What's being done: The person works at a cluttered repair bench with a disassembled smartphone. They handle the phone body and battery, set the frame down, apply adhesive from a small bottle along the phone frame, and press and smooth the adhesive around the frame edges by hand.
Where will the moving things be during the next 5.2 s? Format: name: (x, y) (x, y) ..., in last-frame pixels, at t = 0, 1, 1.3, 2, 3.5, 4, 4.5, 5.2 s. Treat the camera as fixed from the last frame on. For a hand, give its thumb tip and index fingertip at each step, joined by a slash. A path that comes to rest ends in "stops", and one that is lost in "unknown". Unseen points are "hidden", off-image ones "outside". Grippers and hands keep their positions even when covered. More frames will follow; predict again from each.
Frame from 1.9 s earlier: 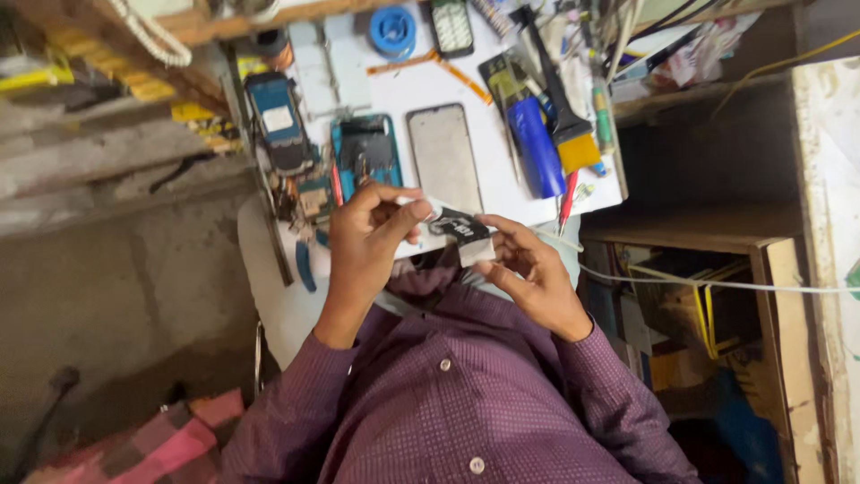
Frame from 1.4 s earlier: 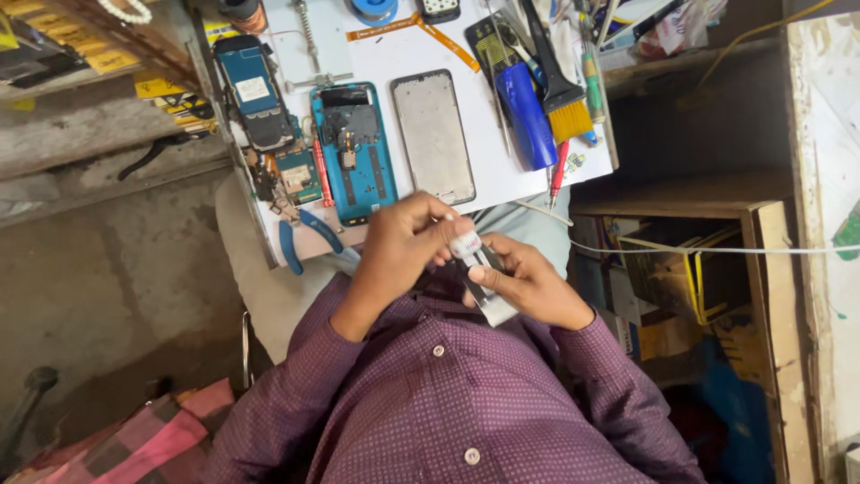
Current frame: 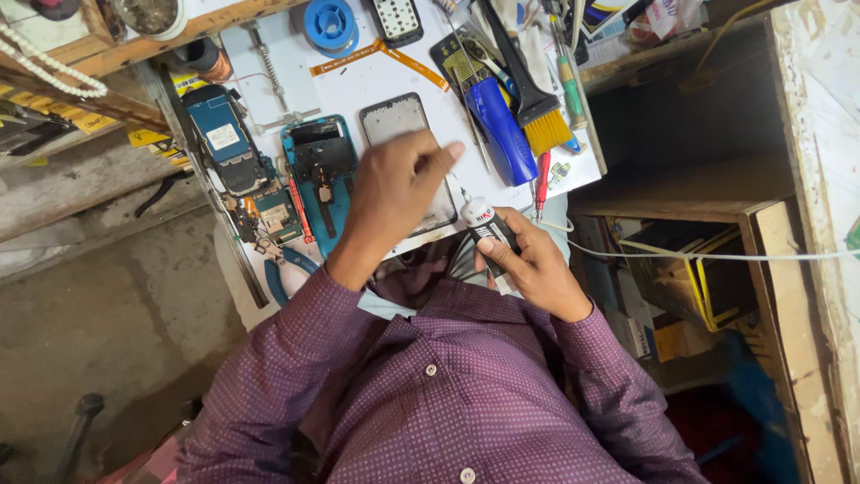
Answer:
black and white adhesive tube: (490, 238) (504, 219) (488, 207) (478, 215) (465, 233) (469, 224) (483, 229) (473, 153)
left hand: (457, 149)/(430, 169) (479, 257)/(461, 250) (470, 251)/(453, 256) (475, 248)/(468, 268) (472, 249)/(481, 259) (470, 244)/(477, 243) (477, 255)/(481, 251) (452, 181)/(394, 117)
right hand: (485, 241)/(475, 223) (495, 230)/(500, 210) (477, 268)/(480, 248) (492, 238)/(489, 244) (505, 257)/(504, 224) (500, 228)/(502, 203) (503, 227)/(495, 209) (495, 152)/(488, 144)

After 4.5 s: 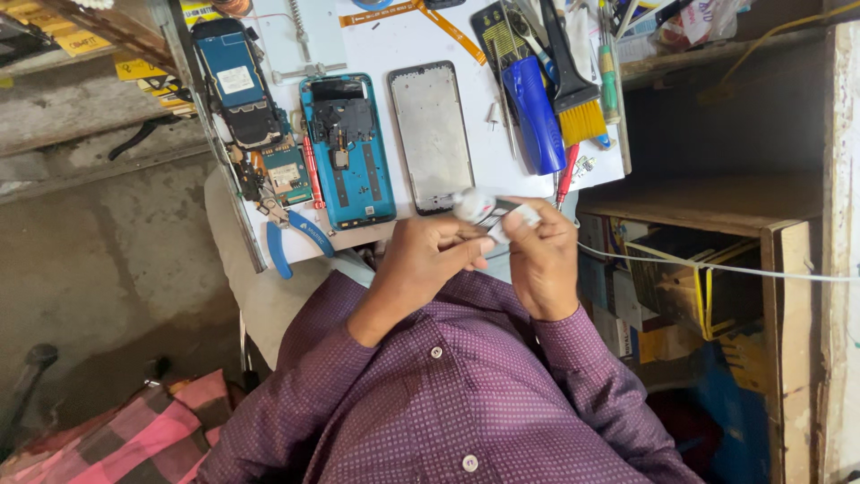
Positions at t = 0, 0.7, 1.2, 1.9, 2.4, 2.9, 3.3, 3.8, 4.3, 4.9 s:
black and white adhesive tube: (494, 215) (494, 135) (508, 111) (514, 126) (519, 137) (540, 152) (568, 155) (560, 138) (498, 123) (504, 119)
black brush with yellow bristles: (570, 77) (570, 77) (579, 67) stops
glossy blue tool holder: (533, 116) (533, 116) (543, 92) (548, 90) (540, 98) stops
left hand: (486, 241)/(489, 237) (467, 161)/(419, 85) (471, 174)/(438, 94) (465, 175)/(427, 95) (473, 166)/(447, 93) (469, 173)/(455, 94) (471, 179)/(457, 101) (475, 164)/(433, 100) (458, 174)/(418, 121) (458, 231)/(426, 151)
right hand: (514, 215)/(508, 195) (517, 137)/(510, 128) (529, 115)/(523, 108) (537, 130)/(531, 124) (541, 141)/(532, 136) (559, 160)/(550, 142) (572, 161)/(580, 132) (550, 141)/(568, 118) (493, 126)/(499, 107) (494, 124)/(501, 97)

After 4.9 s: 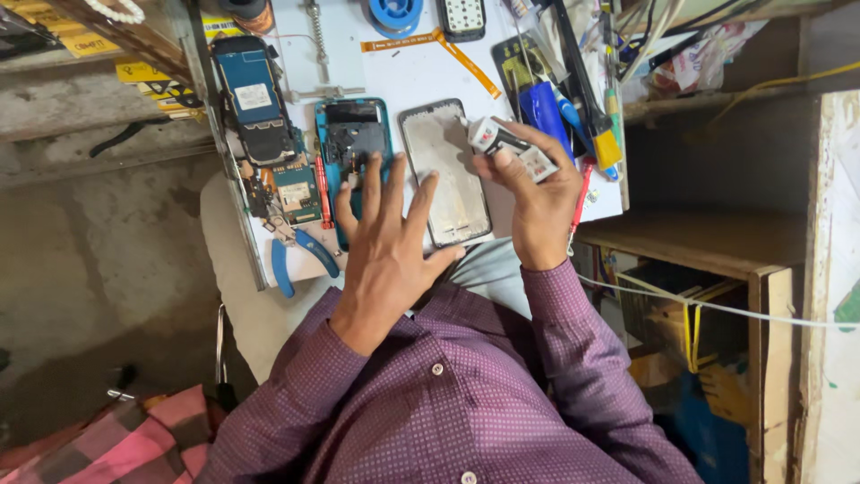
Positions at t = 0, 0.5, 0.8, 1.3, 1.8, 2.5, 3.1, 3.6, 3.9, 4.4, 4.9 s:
black and white adhesive tube: (509, 148) (472, 153) (467, 149) (465, 144) (465, 132) (465, 130) (469, 129) (471, 128) (473, 129) stops
left hand: (458, 253)/(432, 174) (463, 256)/(439, 187) (464, 257)/(441, 188) (467, 257)/(445, 186) (474, 250)/(449, 181) stops
right hand: (500, 153)/(507, 127) (467, 162)/(476, 133) (469, 158)/(469, 125) (469, 156)/(467, 121) (470, 142)/(469, 116) (471, 141)/(469, 113) (478, 138)/(473, 111) (483, 140)/(473, 110) (487, 142)/(476, 108) (490, 141)/(482, 109) (491, 144)/(482, 110)

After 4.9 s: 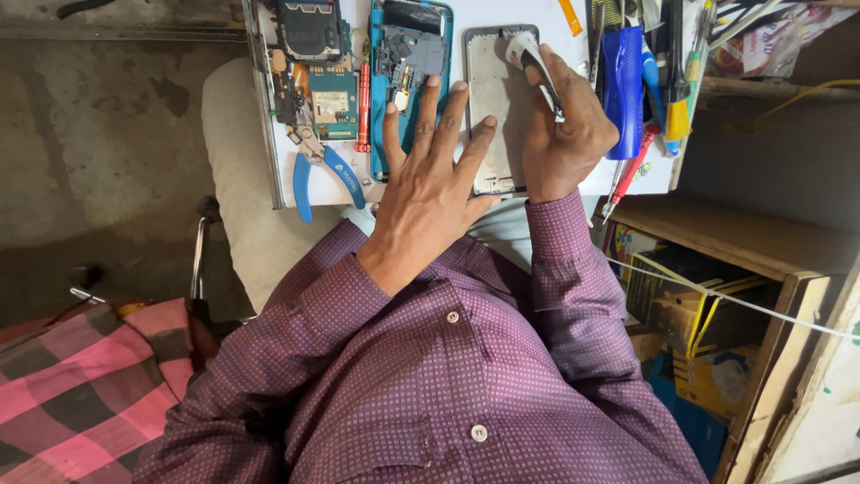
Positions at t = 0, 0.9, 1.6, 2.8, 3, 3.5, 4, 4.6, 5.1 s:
black and white adhesive tube: (535, 69) (526, 67) (526, 66) (516, 65) stops
right hand: (543, 90)/(548, 47) (535, 91)/(537, 44) (536, 86)/(536, 42) (524, 83)/(523, 41) (522, 76)/(526, 38) (528, 78)/(528, 37) (531, 80)/(527, 39) stops

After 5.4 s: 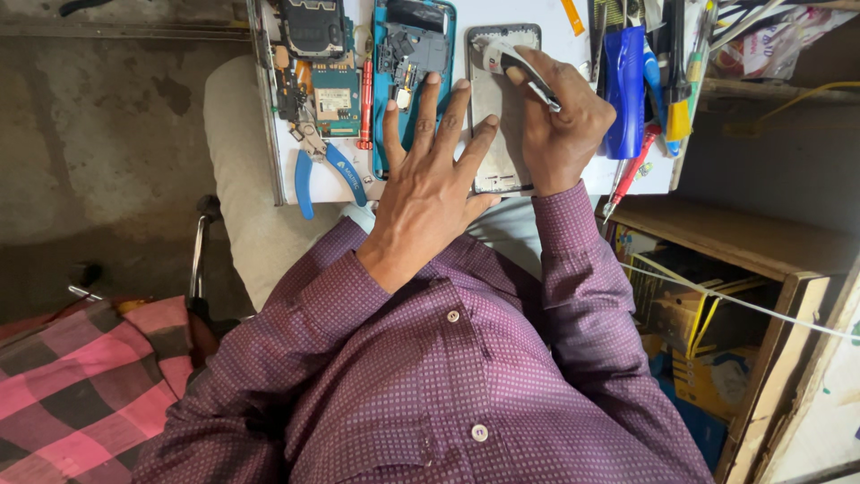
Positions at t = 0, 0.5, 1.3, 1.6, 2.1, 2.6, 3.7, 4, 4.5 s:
black and white adhesive tube: (519, 70) (519, 78) (507, 67) (506, 60) (505, 54) (503, 69) (532, 69) stops
left hand: (498, 203)/(492, 122) (497, 204)/(493, 121) (481, 189)/(482, 107) (482, 187)/(480, 105) (481, 189)/(478, 108) (481, 190)/(478, 109) (492, 199)/(486, 118) stops
right hand: (526, 78)/(527, 47) (524, 82)/(525, 53) (505, 65)/(513, 37) (505, 55)/(513, 26) (503, 49)/(510, 21) (503, 69)/(509, 42) (533, 69)/(547, 48) stops

